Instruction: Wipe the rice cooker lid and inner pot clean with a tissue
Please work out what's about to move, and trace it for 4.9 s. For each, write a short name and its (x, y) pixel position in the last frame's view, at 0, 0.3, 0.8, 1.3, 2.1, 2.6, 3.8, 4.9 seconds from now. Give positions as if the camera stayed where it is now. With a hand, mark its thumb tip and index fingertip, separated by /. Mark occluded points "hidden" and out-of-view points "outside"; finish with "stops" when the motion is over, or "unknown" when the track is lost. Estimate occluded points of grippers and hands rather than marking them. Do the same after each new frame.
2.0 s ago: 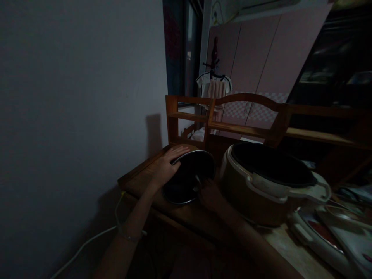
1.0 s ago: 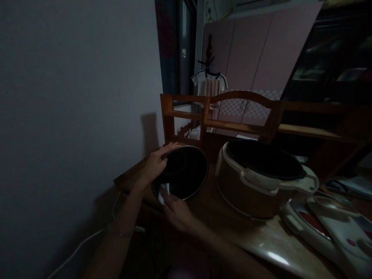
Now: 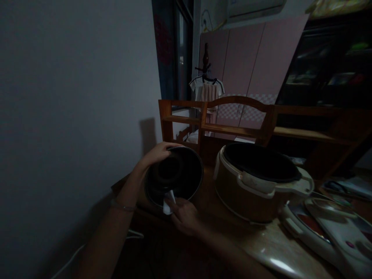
white tissue: (169, 202) (172, 202) (179, 201) (183, 199) (183, 199) (186, 197) (191, 191) (171, 201)
left hand: (173, 155)/(185, 149) (174, 155)/(186, 149) (175, 154)/(188, 149) (178, 154)/(190, 150) (177, 154)/(190, 150) (177, 154)/(190, 150) (162, 184)/(151, 171) (152, 167)/(153, 154)
right hand: (171, 216)/(166, 199) (174, 216)/(169, 200) (183, 210)/(176, 197) (188, 208)/(179, 195) (188, 208)/(180, 195) (190, 204)/(183, 191) (196, 193)/(188, 185) (175, 211)/(167, 203)

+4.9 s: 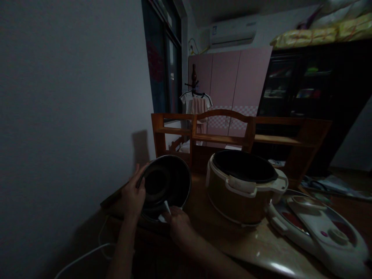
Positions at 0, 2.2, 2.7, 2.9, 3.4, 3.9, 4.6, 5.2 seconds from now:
dark metal inner pot: (164, 188) (170, 184) (173, 183) (173, 183) (175, 186) (176, 186) (174, 185) (177, 183)
white tissue: (165, 212) (170, 207) (171, 206) (170, 208) (168, 209) (167, 209) (194, 185) (193, 185)
right hand: (170, 222)/(161, 215) (174, 224)/(167, 211) (174, 224)/(166, 210) (175, 222)/(166, 210) (173, 224)/(165, 210) (164, 227)/(162, 207) (192, 192)/(192, 182) (189, 192)/(188, 184)

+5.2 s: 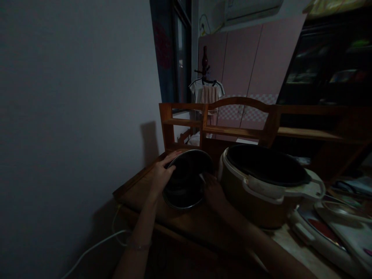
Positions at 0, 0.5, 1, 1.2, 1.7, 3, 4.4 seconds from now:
dark metal inner pot: (187, 179) (188, 178) (187, 177) (187, 177) (187, 177) (189, 177) (171, 187)
white tissue: (203, 181) (193, 197) (184, 202) (185, 202) hidden (186, 200) (165, 215)
left hand: (176, 167)/(182, 154) (177, 166)/(184, 153) (176, 166)/(182, 152) (175, 165)/(182, 152) (176, 165)/(183, 152) (180, 166)/(187, 153) (164, 162)/(175, 152)
right hand: (199, 188)/(198, 179) (193, 203)/(189, 197) (185, 210)/(180, 200) (187, 210)/(180, 199) unknown

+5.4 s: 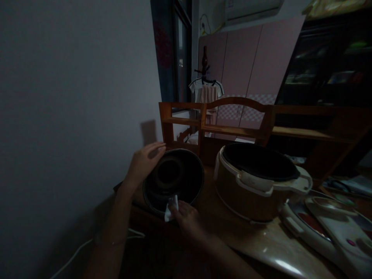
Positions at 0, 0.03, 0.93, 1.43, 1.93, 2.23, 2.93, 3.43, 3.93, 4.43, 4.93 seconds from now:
white tissue: (171, 208) (171, 208) (171, 203) (173, 208) (184, 196) (176, 197) (163, 196) (172, 198) (163, 196) (158, 194) (167, 199)
left hand: (166, 150)/(167, 145) (163, 153)/(164, 147) (157, 175)/(153, 162) (152, 167)/(157, 154) (170, 160)/(180, 149) (169, 161)/(181, 150) (163, 160)/(173, 148) (160, 161)/(170, 148) (163, 162)/(173, 149) (162, 162)/(171, 148) (156, 162)/(164, 149)
right hand: (176, 219)/(168, 205) (176, 219)/(168, 205) (173, 212)/(167, 202) (177, 220)/(168, 209) (190, 205)/(183, 194) (178, 208)/(174, 200) (165, 202)/(161, 208) (173, 206)/(168, 200) (165, 202)/(159, 198) (160, 198)/(153, 196) (172, 204)/(163, 201)

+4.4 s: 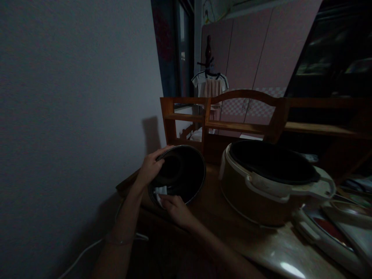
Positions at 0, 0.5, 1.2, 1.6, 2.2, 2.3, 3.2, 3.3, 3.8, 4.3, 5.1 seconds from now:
white tissue: (160, 195) (170, 200) (163, 195) (161, 194) (163, 198) (162, 198) (165, 198) (167, 199) (171, 203) (167, 200) (162, 195)
right hand: (163, 200)/(155, 197) (175, 206)/(167, 202) (166, 201)/(160, 197) (164, 201)/(157, 196) (166, 203)/(158, 200) (165, 204)/(158, 201) (168, 203)/(163, 203) (170, 204)/(164, 204) (174, 209)/(168, 207) (170, 206)/(164, 202) (164, 201)/(158, 196)

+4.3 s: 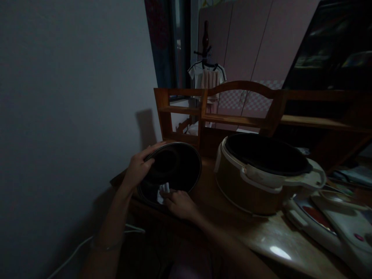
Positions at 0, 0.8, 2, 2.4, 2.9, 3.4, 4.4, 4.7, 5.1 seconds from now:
white tissue: (163, 193) (158, 189) (175, 201) (182, 193) (165, 198) (169, 200) (164, 191) (166, 193) (169, 199)
right hand: (166, 199)/(160, 195) (159, 194)/(153, 189) (179, 212)/(171, 198) (184, 203)/(180, 186) (169, 204)/(161, 197) (173, 205)/(166, 199) (166, 197)/(162, 195) (167, 200)/(163, 197) (171, 206)/(165, 201)

